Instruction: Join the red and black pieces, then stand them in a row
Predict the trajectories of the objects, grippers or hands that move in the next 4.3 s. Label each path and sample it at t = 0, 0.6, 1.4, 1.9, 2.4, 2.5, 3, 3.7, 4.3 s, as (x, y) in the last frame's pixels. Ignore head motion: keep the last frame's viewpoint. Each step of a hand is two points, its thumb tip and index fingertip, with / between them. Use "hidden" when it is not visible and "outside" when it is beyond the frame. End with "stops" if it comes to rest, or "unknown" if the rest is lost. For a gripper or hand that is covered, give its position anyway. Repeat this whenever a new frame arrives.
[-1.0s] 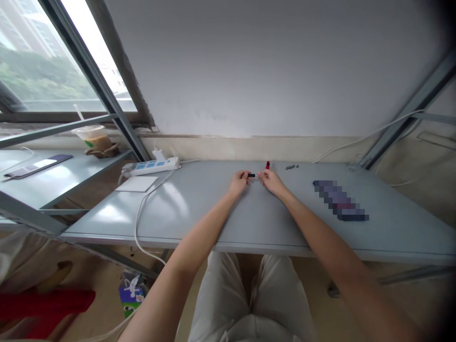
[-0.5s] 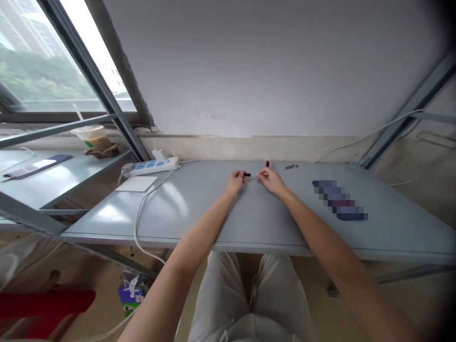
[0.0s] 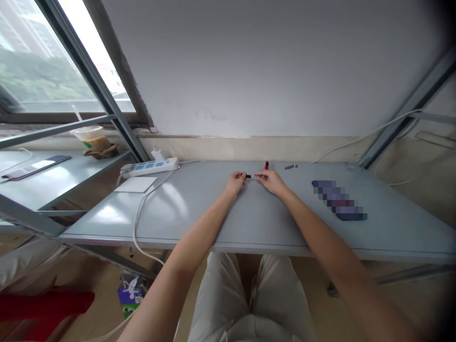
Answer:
small black cylindrical piece: (249, 177) (243, 168) (266, 175) (265, 178) (255, 176) (256, 176) (259, 176) (256, 179) (240, 171)
left hand: (245, 174)/(248, 175) (245, 170)/(245, 170) (269, 180)/(268, 179) (265, 177)/(268, 178) (252, 177)/(252, 177) (252, 175)/(253, 176) (255, 175)/(255, 175) (254, 178)/(252, 177) (243, 174)/(241, 175)
right hand: (256, 178)/(254, 176) (271, 180)/(270, 178) (269, 180)/(271, 181) (271, 181)/(270, 181) (267, 183)/(266, 183) (267, 183)/(266, 182) (270, 181)/(267, 179) (261, 182)/(261, 180) (257, 182)/(256, 180)

